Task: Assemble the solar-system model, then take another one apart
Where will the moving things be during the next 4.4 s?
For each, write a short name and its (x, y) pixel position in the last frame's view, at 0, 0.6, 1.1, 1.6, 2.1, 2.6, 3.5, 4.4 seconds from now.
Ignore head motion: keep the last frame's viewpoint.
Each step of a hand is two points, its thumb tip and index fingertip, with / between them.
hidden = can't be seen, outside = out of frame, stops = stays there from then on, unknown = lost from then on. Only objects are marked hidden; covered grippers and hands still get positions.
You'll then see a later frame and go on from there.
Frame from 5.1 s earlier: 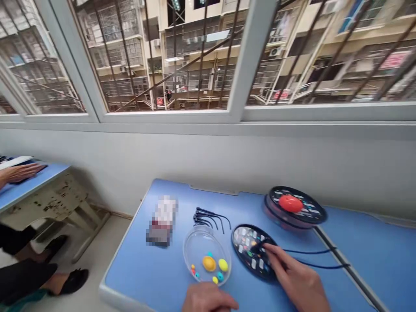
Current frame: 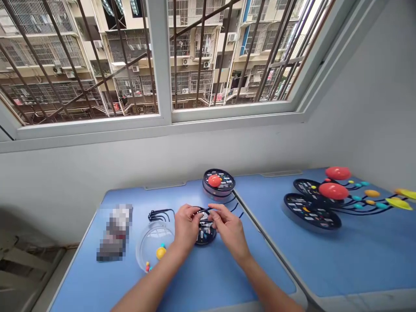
long curved black rod: (209, 211) (205, 211) (204, 211) (201, 210) (200, 214) (199, 218) (199, 218) (200, 222)
left hand: (199, 214)/(203, 212) (198, 215)/(202, 219) (198, 215)/(200, 222) (198, 216)/(200, 224) (198, 217)/(202, 222) (199, 222)/(204, 224) (199, 223)/(204, 229) (186, 229)/(193, 224)
right hand: (210, 211)/(207, 208) (208, 209)/(204, 211) (207, 210)/(204, 213) (203, 209)/(200, 215) (202, 212)/(200, 217) (197, 219)/(196, 219) (200, 216)/(196, 220) (202, 223)/(198, 226)

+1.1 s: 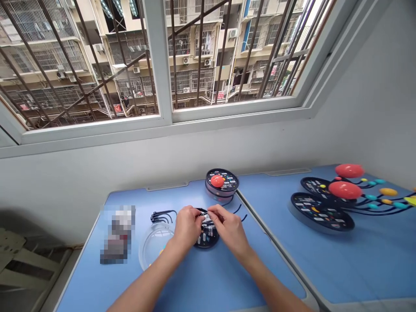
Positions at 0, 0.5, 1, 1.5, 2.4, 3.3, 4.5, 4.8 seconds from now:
long curved black rod: (207, 212) (204, 211) (204, 214) (204, 218) (205, 218) (207, 222) (202, 219) (201, 219)
left hand: (201, 216)/(203, 223) (201, 217)/(203, 225) (201, 218)/(205, 223) (202, 223)/(207, 225) (202, 224)/(207, 230) (189, 230)/(195, 225) (182, 223)/(181, 228) (194, 218)/(195, 224)
right hand: (210, 211)/(207, 214) (206, 210)/(203, 216) (205, 213)/(203, 218) (200, 220)/(199, 220) (203, 217)/(199, 221) (205, 224)/(201, 227) (192, 219)/(186, 226) (204, 213)/(203, 225)

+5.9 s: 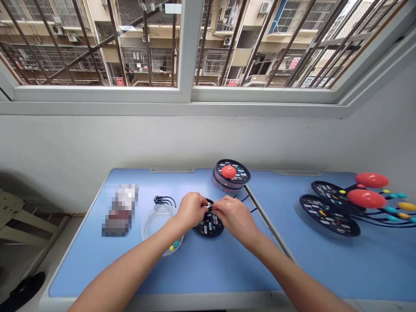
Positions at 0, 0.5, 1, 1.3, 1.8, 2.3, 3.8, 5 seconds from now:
long curved black rod: (211, 205) (216, 204) (218, 197) stops
medium curved black rod: (164, 197) (164, 197) (165, 198) (176, 189) (227, 222) (231, 207) stops
left hand: (204, 208)/(210, 208) (189, 202)/(194, 201) (162, 194)/(158, 197) (168, 194)/(170, 198) (215, 224)/(219, 222) (210, 202)/(217, 203) (208, 203)/(212, 207) (190, 196)/(193, 193)
right hand: (215, 207)/(214, 214) (217, 209)/(211, 209) (222, 216)/(213, 216) (226, 224)/(216, 226) (228, 221)/(226, 227) (227, 211)/(225, 213) (238, 220)/(236, 218) (229, 230)/(228, 234)

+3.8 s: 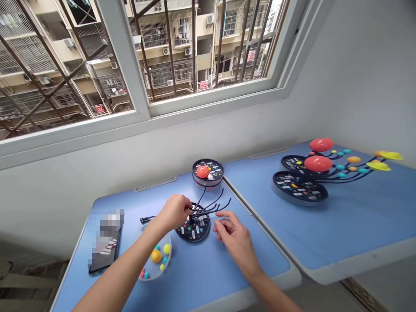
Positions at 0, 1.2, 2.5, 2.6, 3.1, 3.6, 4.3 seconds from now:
shorter curved black rod: (148, 218) hidden (147, 203) (156, 205) (206, 230) (204, 206) (202, 206)
left hand: (188, 211)/(193, 213) (171, 208)/(175, 204) (146, 209)/(147, 209) (154, 212)/(155, 213) (195, 234)/(200, 234) (195, 208)/(197, 207) (194, 208)/(197, 206)
right hand: (215, 220)/(215, 218) (212, 232)/(213, 236) (205, 237)/(203, 241) (204, 238)/(203, 238) (209, 235)/(208, 234) (214, 233)/(212, 238) (212, 235)/(210, 240)

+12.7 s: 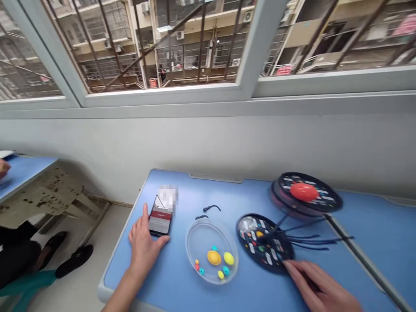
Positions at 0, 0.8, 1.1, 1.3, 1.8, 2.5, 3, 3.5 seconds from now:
short curved black rod: (212, 207) (214, 205) (223, 200) (262, 207) (288, 221) (278, 224) (281, 222) (281, 222)
left hand: (164, 232)/(146, 205) (208, 210)/(210, 206) (221, 205)/(221, 209) (259, 215)/(259, 216) (282, 225)/(285, 228) (271, 226)/(274, 229) (216, 203)/(217, 208) (203, 221)/(204, 220)

